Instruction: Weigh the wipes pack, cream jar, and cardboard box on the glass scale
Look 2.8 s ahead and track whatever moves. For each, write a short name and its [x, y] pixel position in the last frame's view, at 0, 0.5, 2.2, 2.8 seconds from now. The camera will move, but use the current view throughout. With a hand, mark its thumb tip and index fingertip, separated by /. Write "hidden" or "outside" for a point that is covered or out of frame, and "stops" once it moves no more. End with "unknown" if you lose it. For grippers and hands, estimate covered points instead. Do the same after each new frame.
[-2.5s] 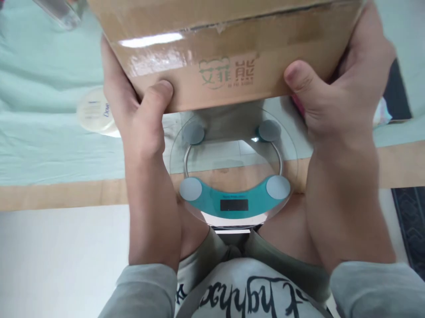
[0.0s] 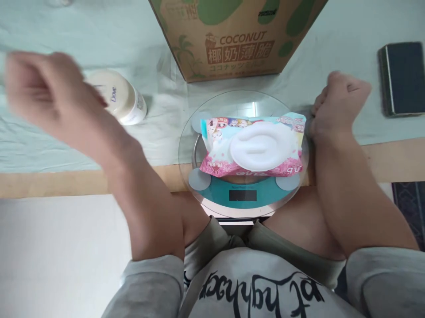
pink wet wipes pack: [252, 146] [252, 146] hidden [365, 88]
Dove cream jar: [120, 97] [114, 96] [251, 135] [251, 135]
right hand: [330, 75]/[339, 95] [300, 93]/[318, 108] unknown

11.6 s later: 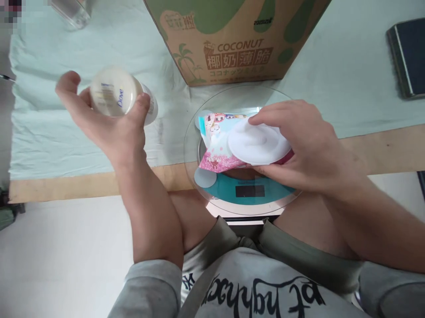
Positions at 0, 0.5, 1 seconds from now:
pink wet wipes pack: [244, 141] [299, 105] [354, 69]
Dove cream jar: [122, 95] [251, 119] [264, 126]
left hand: [152, 107]/[79, 76] [269, 179]/[261, 60] [268, 155]/[244, 82]

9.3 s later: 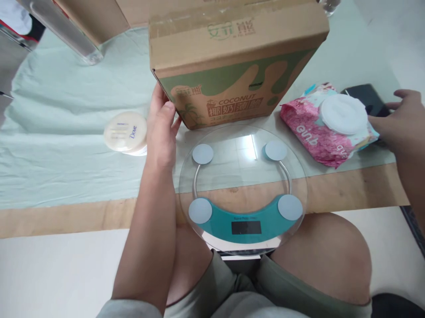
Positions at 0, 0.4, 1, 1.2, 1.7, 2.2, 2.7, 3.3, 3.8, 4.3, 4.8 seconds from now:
pink wet wipes pack: [329, 124] [329, 124] [329, 124] [329, 124] [329, 124] [329, 124] [329, 124] [313, 114] [314, 114] [323, 104] [249, 162]
Dove cream jar: [127, 133] [127, 133] [127, 133] [127, 133] [132, 135] [197, 156] [233, 161] [233, 161] [231, 159] [125, 134] [134, 141]
left hand: [175, 103]/[174, 79] [176, 103]/[173, 86] [141, 121]/[128, 101] [139, 136]/[128, 124] [153, 150]/[111, 121] [226, 153]/[200, 112] [228, 176]/[212, 130] [204, 144]/[188, 144] [238, 188]/[226, 128] [156, 130]/[94, 121] [115, 129]/[60, 118]

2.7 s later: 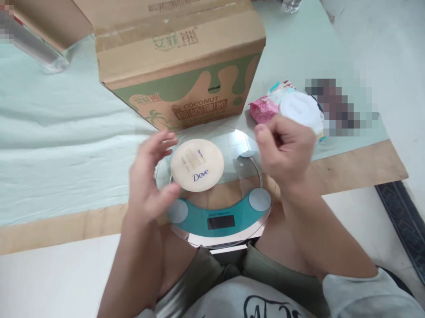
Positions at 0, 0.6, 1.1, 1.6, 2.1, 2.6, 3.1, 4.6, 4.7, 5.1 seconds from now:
pink wet wipes pack: [287, 108] [281, 111] [282, 111] [272, 107] [219, 163] [219, 163] [219, 163] [284, 126] [282, 133] [282, 133]
Dove cream jar: [197, 165] [197, 165] [196, 163] [94, 146] [99, 154] [99, 154] [99, 154] [101, 149] [113, 151] [214, 173]
left hand: [189, 181]/[172, 138] [162, 154]/[156, 151] [208, 189]/[188, 134] [128, 139]/[60, 135] [79, 143]/[16, 138] [168, 145]/[156, 163] [168, 145]/[156, 162] [135, 145]/[70, 136] [147, 164]/[83, 130] [231, 199]/[211, 153]
right hand: [251, 125]/[268, 147] [278, 122]/[289, 100] [278, 120]/[298, 97] [273, 141]/[293, 108] [249, 148]/[244, 134] [256, 120]/[266, 134] [262, 112]/[272, 130] [274, 115]/[308, 89] [279, 116]/[292, 94] [241, 139]/[247, 127]

